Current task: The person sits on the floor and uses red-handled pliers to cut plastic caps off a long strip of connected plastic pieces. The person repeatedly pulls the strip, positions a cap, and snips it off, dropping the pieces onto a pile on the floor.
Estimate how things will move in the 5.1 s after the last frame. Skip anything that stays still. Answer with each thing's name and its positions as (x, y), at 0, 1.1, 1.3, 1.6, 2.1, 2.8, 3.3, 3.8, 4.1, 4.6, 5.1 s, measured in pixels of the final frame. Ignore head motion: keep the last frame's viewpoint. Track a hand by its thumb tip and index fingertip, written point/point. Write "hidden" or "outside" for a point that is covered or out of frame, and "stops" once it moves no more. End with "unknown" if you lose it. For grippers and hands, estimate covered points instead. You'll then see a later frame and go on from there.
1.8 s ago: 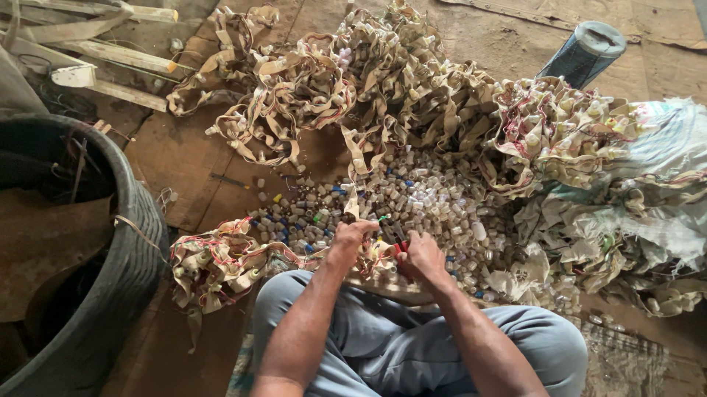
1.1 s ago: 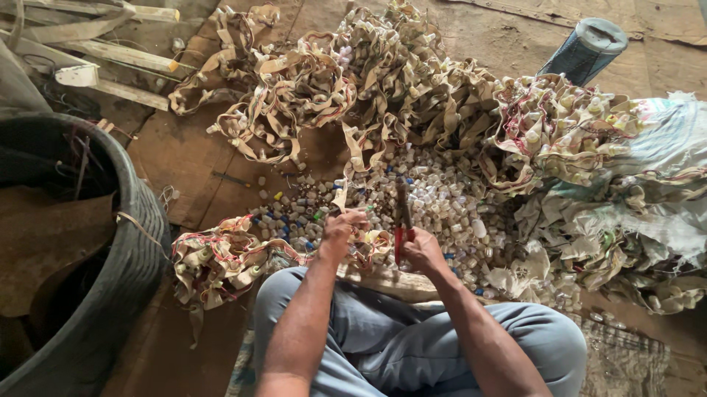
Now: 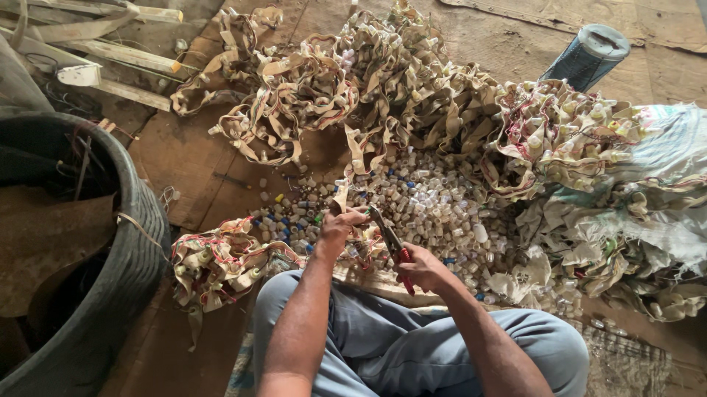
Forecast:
red-handled pliers: (393, 247) (403, 259) (403, 259) (403, 259) (403, 259) (403, 259) (403, 259) (403, 259) (403, 259) (396, 236) (382, 240)
long beige strip with plastic caps: (341, 204) (381, 225) (387, 224) (387, 232) (382, 220) (379, 221) (378, 220) (373, 221) (368, 219) (351, 206) (347, 206)
left hand: (360, 216)/(365, 211) (371, 253)/(378, 248) (370, 254)/(376, 247) (360, 256)/(343, 251) (386, 226)/(390, 224) (381, 228)/(385, 225) (381, 226)/(384, 224) (383, 229)/(380, 227) (378, 224)/(376, 221) (363, 208)/(359, 208) (358, 206)/(355, 206)
right hand: (392, 265)/(396, 261) (403, 222)/(395, 222) (400, 228)/(396, 228) (417, 218)/(412, 216) (395, 231)/(390, 229) (397, 233)/(395, 227) (397, 230)/(396, 219) (399, 226)/(396, 232) (395, 239)/(408, 229) (401, 257)/(401, 263) (387, 265)/(391, 268)

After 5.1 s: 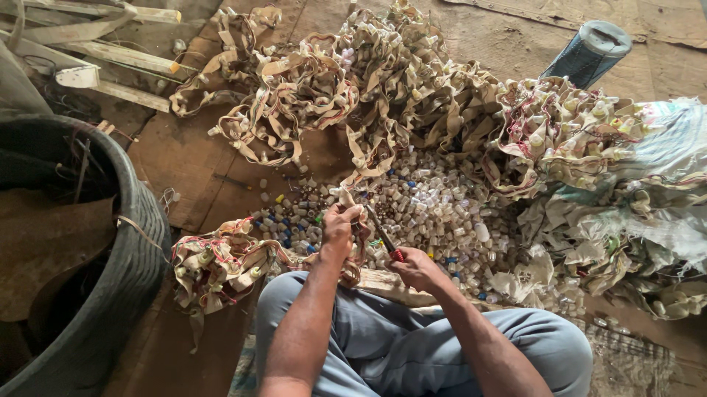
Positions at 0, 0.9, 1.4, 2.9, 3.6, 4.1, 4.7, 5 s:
red-handled pliers: (386, 240) (389, 236) (404, 236) (406, 263) stops
long beige strip with plastic caps: (349, 204) (349, 202) (351, 202) (390, 218) (392, 217) (389, 219) (389, 217) (382, 216)
left hand: (360, 205)/(357, 204) (356, 209)/(355, 206) (357, 208)/(363, 203) (392, 230)/(399, 232) (393, 232)/(399, 228) (392, 226)/(394, 231) stops
right hand: (390, 264)/(394, 267) (395, 258)/(394, 259) (397, 247)/(404, 254) (400, 230)/(398, 225) (405, 224)/(400, 232) (404, 228)/(401, 226) stops

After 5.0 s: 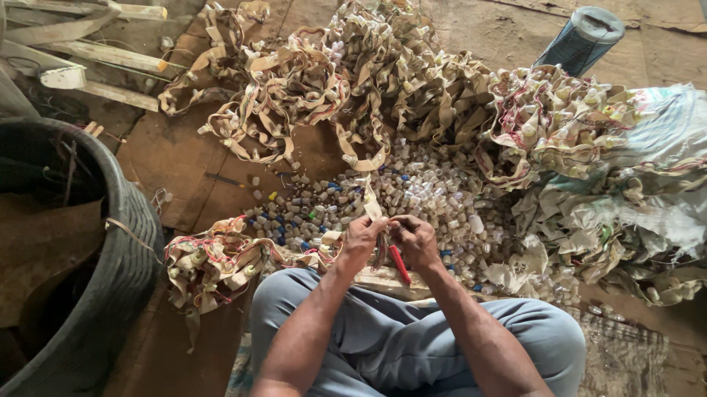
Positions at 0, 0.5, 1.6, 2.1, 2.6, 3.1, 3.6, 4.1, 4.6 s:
red-handled pliers: (398, 260) (398, 260) (399, 226) (379, 244) (384, 241) (399, 248) (394, 247) (396, 260) (396, 260)
long beige strip with plastic caps: (374, 213) (373, 214) (346, 206) (335, 202) (345, 202) (343, 200) (370, 209) (385, 220) (379, 215)
left hand: (384, 219)/(389, 225) (381, 226)/(380, 228) (362, 209)/(361, 209) (352, 201)/(349, 200) (360, 207)/(357, 205) (356, 204)/(355, 201) (359, 225)/(369, 219) (390, 231)/(394, 235) (388, 221)/(389, 231)
right hand: (394, 222)/(389, 222) (400, 221)/(394, 230) (401, 249)/(399, 254) (384, 267)/(381, 264) (385, 265)/(385, 263) (394, 238)/(389, 251) (399, 249)/(406, 243) (398, 228)/(393, 226) (401, 219)/(396, 224)

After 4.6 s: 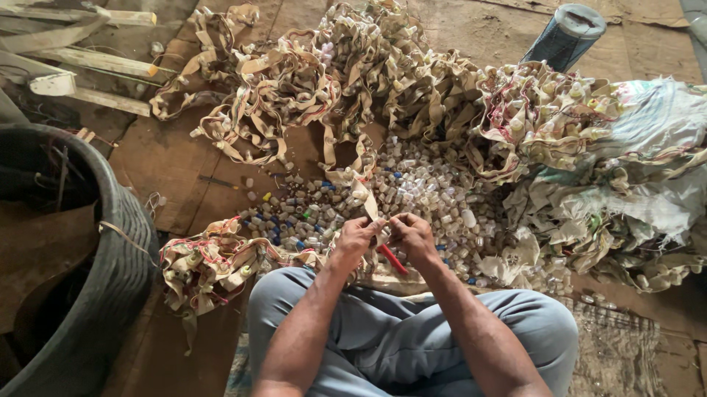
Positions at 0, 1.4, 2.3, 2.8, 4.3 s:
red-handled pliers: (390, 257) (378, 235) (379, 230) (391, 233) (399, 260)
long beige strip with plastic caps: (373, 214) (344, 194) (349, 193) (360, 199) (379, 213)
left hand: (382, 219)/(383, 229) (345, 199)/(348, 206) (350, 200)/(352, 205) (354, 212)/(356, 202) (384, 228)/(386, 222)
right hand: (395, 218)/(390, 222) (380, 255)/(381, 261) (377, 249)/(380, 251) (390, 248)/(392, 251) (389, 224)/(389, 227)

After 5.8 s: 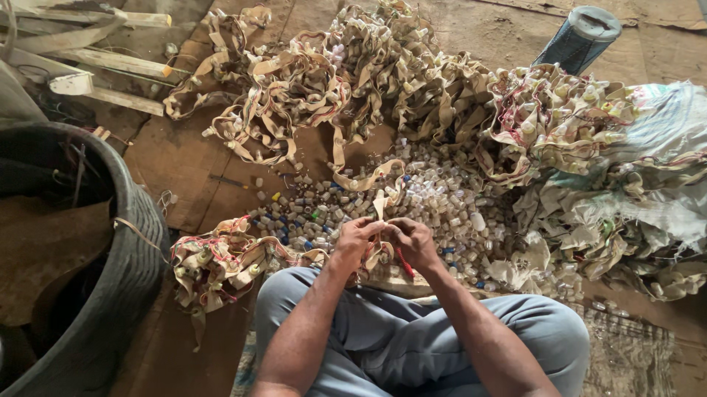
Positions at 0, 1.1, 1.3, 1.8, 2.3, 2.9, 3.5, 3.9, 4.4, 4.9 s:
red-handled pliers: (403, 262) (396, 236) (399, 223) (384, 246) (384, 240) (406, 233) (410, 272) stops
long beige strip with plastic caps: (380, 215) (353, 204) (349, 203) (345, 202) (347, 204) (348, 202) (394, 228) (378, 225) (349, 229) (352, 243)
left hand: (381, 223)/(383, 223) (367, 217)/(358, 211) (364, 215)/(354, 210) (357, 211)/(352, 206) (360, 211)/(351, 206) (356, 210)/(351, 202) (376, 245)/(388, 235) (339, 245)/(336, 239) (264, 242)/(278, 211) (264, 257)/(272, 243)
right hand: (389, 226)/(386, 224) (394, 256)/(404, 261) (398, 241)/(392, 245) (385, 263)/(390, 271) (387, 265)/(395, 249) (396, 243)/(404, 254) (402, 222)/(397, 225) (422, 209)/(418, 206) (388, 225)/(384, 221) (398, 226)/(396, 225)

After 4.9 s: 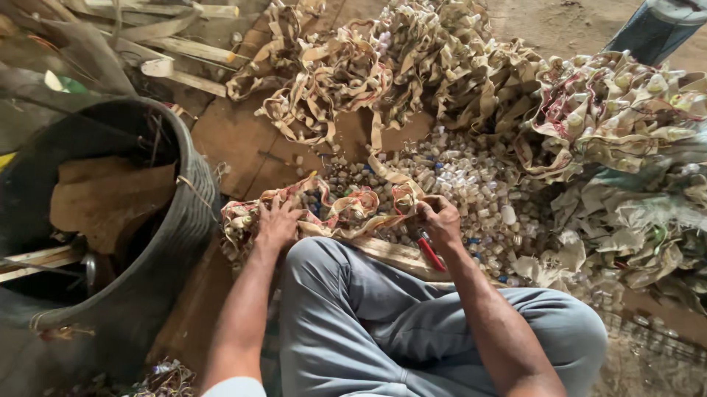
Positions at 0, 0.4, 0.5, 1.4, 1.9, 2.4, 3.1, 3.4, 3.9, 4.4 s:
red-handled pliers: (428, 248) (428, 248) (428, 248) (428, 248) (428, 248) (428, 248) (428, 248) (422, 228) (416, 221) (403, 218)
long beige strip with plastic caps: (376, 216) (350, 205) (349, 217) (411, 195) (410, 194) (405, 193) (398, 194) (393, 192) (379, 180) (380, 181)
tangled bundle of beige strip with red wires: (254, 224) (231, 213) (225, 227) (239, 245) stops
left hand: (295, 222)/(303, 210) (231, 226)/(213, 219) (219, 233)/(207, 226) (408, 196)/(415, 206) (407, 195)/(404, 215) (404, 197)/(408, 209) (404, 204)/(407, 203) (400, 199)/(402, 198) (380, 182)/(383, 178) (385, 184)/(388, 181)
right hand: (421, 202)/(420, 202) (407, 204)/(404, 201) (401, 207)/(397, 205) (425, 201)/(419, 200) (420, 199)/(416, 202) (409, 204)/(408, 198) (418, 198)/(412, 204) (431, 236)/(439, 229) (412, 238)/(414, 244) (400, 233)/(406, 240)

